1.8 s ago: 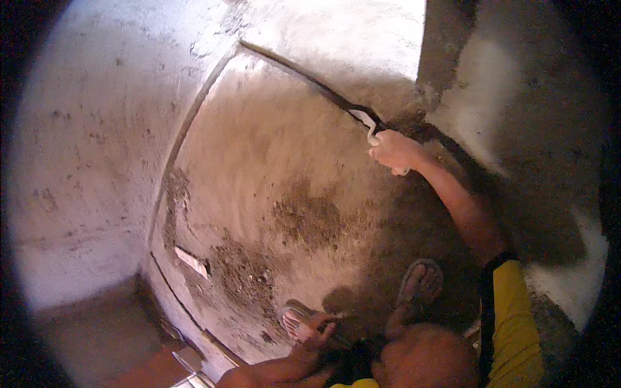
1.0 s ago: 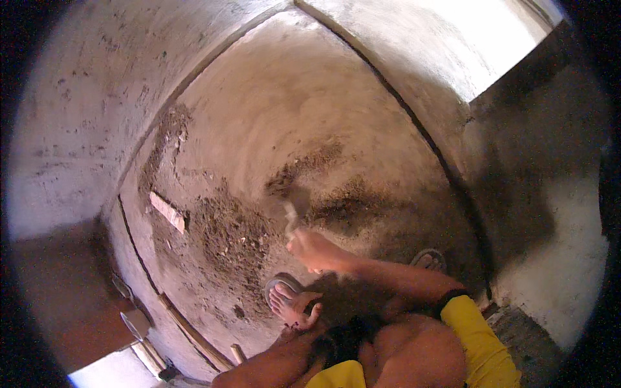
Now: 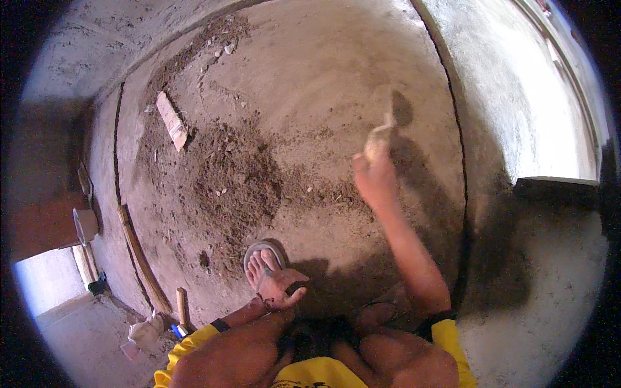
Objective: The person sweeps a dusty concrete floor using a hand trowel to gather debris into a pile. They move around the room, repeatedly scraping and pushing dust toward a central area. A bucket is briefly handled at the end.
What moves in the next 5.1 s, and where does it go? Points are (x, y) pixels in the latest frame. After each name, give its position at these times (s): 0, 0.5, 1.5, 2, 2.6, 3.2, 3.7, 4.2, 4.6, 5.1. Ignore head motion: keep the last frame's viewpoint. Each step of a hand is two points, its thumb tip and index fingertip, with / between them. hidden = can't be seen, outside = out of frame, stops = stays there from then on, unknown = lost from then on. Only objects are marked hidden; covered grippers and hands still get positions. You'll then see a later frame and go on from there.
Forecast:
hand trowel with wooden handle: (384, 129) (307, 162) (342, 169) (424, 183) (415, 173) (418, 202) (304, 212) (396, 209) (340, 168) (443, 227)
right hand: (354, 158)/(367, 146) (309, 183)/(314, 170) (337, 190)/(335, 192) (413, 192)/(406, 189) (399, 183)/(391, 179) (398, 218)/(397, 211) (297, 246)/(302, 240) (373, 223)/(373, 219) (317, 193)/(315, 195) (422, 233)/(417, 228)

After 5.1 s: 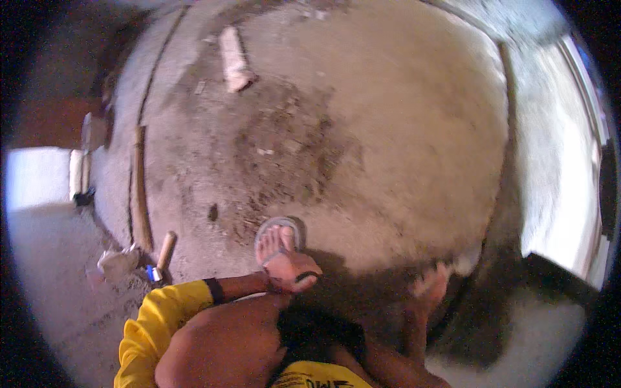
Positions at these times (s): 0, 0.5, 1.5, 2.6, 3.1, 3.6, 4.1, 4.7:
hand trowel with wooden handle: (456, 267) (364, 197) hidden (270, 65) (184, 95) (301, 291) (259, 201) (301, 265)
left hand: (313, 281)/(315, 270) (310, 264)/(309, 252) (253, 71)/(239, 75) (241, 169)/(238, 167) (308, 295)/(307, 295) (307, 324)/(304, 319) (315, 310)/(312, 307) (324, 309)/(323, 308)
right hand: (438, 266)/(433, 259) (348, 227)/(350, 218) (405, 206)/(425, 194) (276, 76)/(278, 81) (196, 112)/(195, 110) (305, 294)/(312, 290) (268, 200)/(274, 201) (306, 261)/(315, 261)

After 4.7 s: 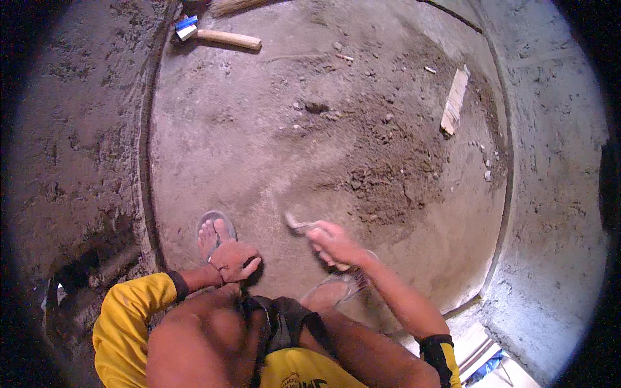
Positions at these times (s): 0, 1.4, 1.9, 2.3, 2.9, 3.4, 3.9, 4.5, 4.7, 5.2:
hand trowel with wooden handle: (301, 226) (347, 236) (345, 233) (314, 242) (287, 215) (251, 214) (355, 148) (347, 162) (302, 202) (319, 165)
left hand: (258, 263)/(252, 257) (255, 260)/(250, 257) (254, 261)/(249, 258) (256, 270)/(250, 266) (258, 271)/(252, 271) stops
right hand: (313, 233)/(311, 237) (356, 249)/(358, 244) (351, 250)/(354, 242) (328, 248)/(329, 244) (297, 219)/(300, 224) (261, 223)/(265, 213) (345, 162)/(345, 167) (348, 176)/(349, 181) (316, 212)/(321, 205) (322, 186)/(327, 182)

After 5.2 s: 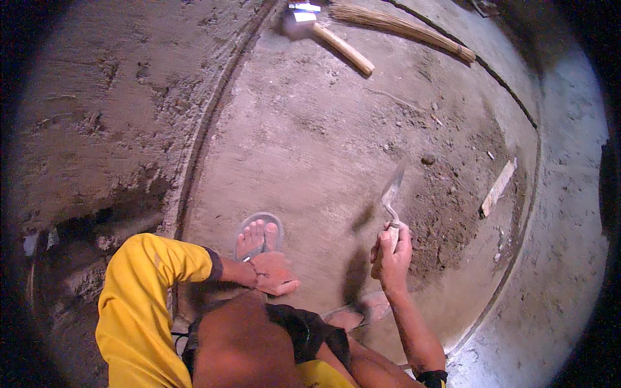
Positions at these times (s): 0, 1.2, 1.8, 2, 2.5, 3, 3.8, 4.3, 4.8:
hand trowel with wooden handle: (390, 210) (302, 151) (259, 137) (292, 124) (319, 109) (257, 92) (276, 93) (316, 90) (299, 71)
left hand: (295, 286)/(280, 283) (300, 295)/(285, 289) (298, 293)/(285, 287) (300, 290)/(287, 286) (303, 290)/(294, 287) (300, 286)/(293, 281) (293, 292)/(292, 284) stops
right hand: (387, 231)/(389, 228) (307, 165)/(307, 172) (262, 149)/(272, 147) (293, 134)/(297, 140) (317, 124)/(322, 125) (256, 104)/(265, 105) (268, 100)/(271, 111) (319, 93)/(312, 101) (306, 75)/(303, 88)

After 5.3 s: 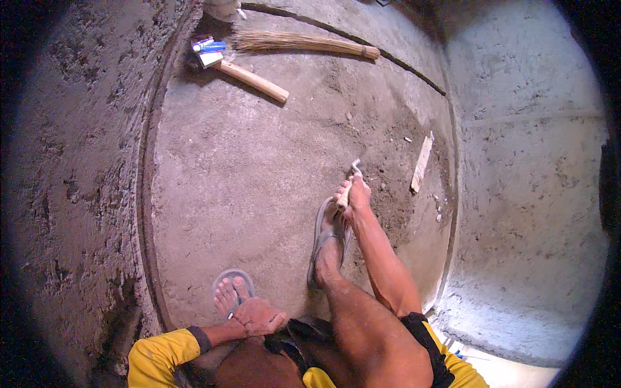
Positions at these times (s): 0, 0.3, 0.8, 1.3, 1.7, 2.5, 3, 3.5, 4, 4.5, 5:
hand trowel with wooden handle: (355, 172) (283, 154) (350, 179) (300, 84) (346, 150) (364, 162) (335, 164) (331, 161) (285, 143) (320, 188) (328, 137)
left hand: (282, 318)/(273, 318) (282, 319)/(272, 321) (278, 315)/(268, 316) (272, 302)/(261, 302) (261, 269)/(248, 269) (260, 164)/(247, 164) (269, 173)/(257, 174) (282, 208)/(270, 203) (281, 201)/(272, 196) stops
right hand: (351, 170)/(347, 174) (293, 163)/(292, 170) (346, 182)/(341, 188) (297, 84)/(294, 88) (340, 152)/(337, 154) (352, 158)/(347, 162) (334, 171)/(328, 176) (331, 165)/(324, 169) (293, 153)/(286, 158) (324, 199)/(319, 205) (331, 145)/(324, 151)

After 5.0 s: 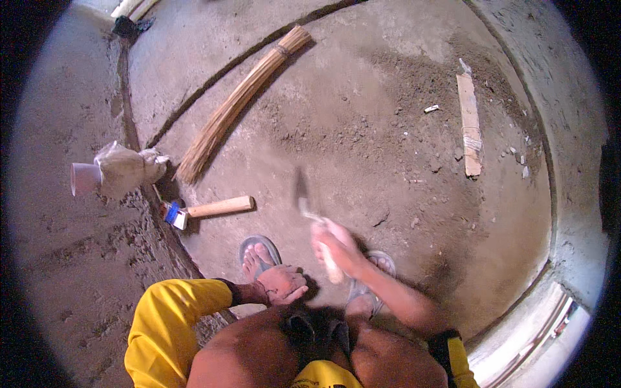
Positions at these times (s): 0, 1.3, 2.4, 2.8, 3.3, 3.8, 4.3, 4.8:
hand trowel with wooden handle: (310, 215) (276, 168) (308, 209) (249, 191) (317, 190) (265, 130) (353, 164) (355, 155)
left hand: (305, 290)/(298, 287) (301, 287)/(295, 282) (277, 243)/(292, 236) (258, 220)/(258, 218) (306, 224)/(299, 202) (265, 147)/(258, 137) (336, 188)/(330, 172) (341, 181)/(338, 162)
right hand: (316, 227)/(316, 232) (272, 173)/(268, 183) (309, 220)/(304, 226) (315, 264)/(316, 246) (353, 294)/(353, 287) (353, 294)/(353, 288) (352, 296)/(351, 289) (348, 294)/(348, 286)

